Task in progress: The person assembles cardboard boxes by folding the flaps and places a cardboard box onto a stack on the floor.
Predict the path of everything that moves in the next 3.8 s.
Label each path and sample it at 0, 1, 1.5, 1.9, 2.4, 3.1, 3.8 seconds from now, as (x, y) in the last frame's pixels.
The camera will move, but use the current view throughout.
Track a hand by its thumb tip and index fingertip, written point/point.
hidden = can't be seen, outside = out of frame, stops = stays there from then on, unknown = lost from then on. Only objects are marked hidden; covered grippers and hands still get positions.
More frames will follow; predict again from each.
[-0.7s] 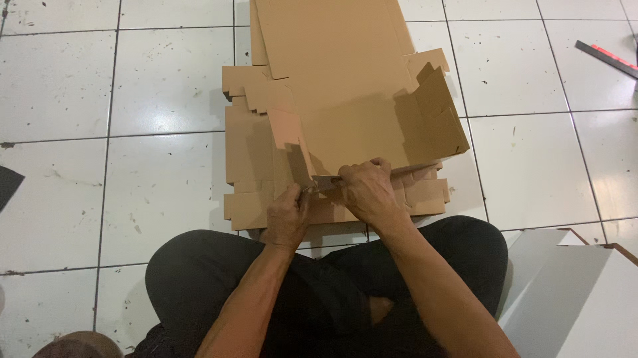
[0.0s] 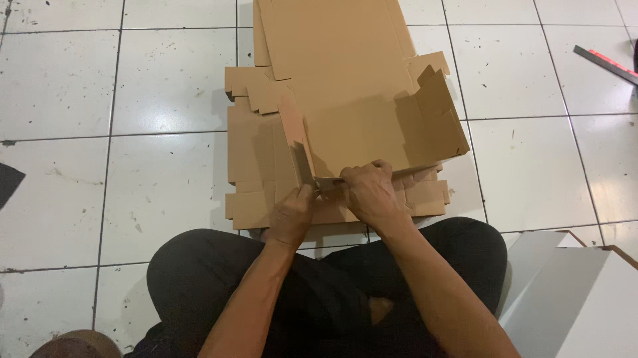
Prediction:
right hand: (352, 181)/(344, 182) (350, 187)/(347, 186) (352, 187)/(347, 187) (352, 187)/(346, 184) (352, 185)/(344, 181) (346, 188)/(339, 187) (328, 189)/(326, 183)

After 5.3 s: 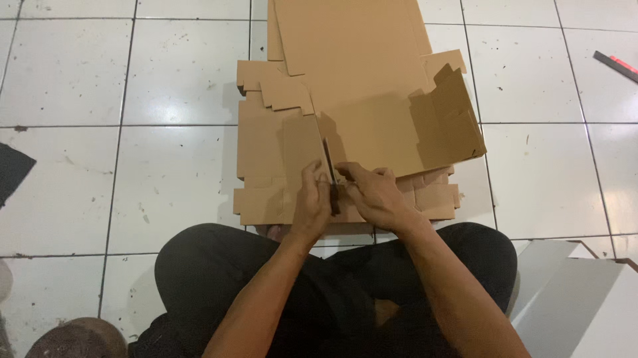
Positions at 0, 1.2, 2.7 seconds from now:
left hand: (321, 177)/(323, 161) (324, 183)/(318, 168) (309, 171)/(303, 164)
right hand: (349, 185)/(341, 178) (498, 176)/(492, 174) (449, 179)/(451, 186)

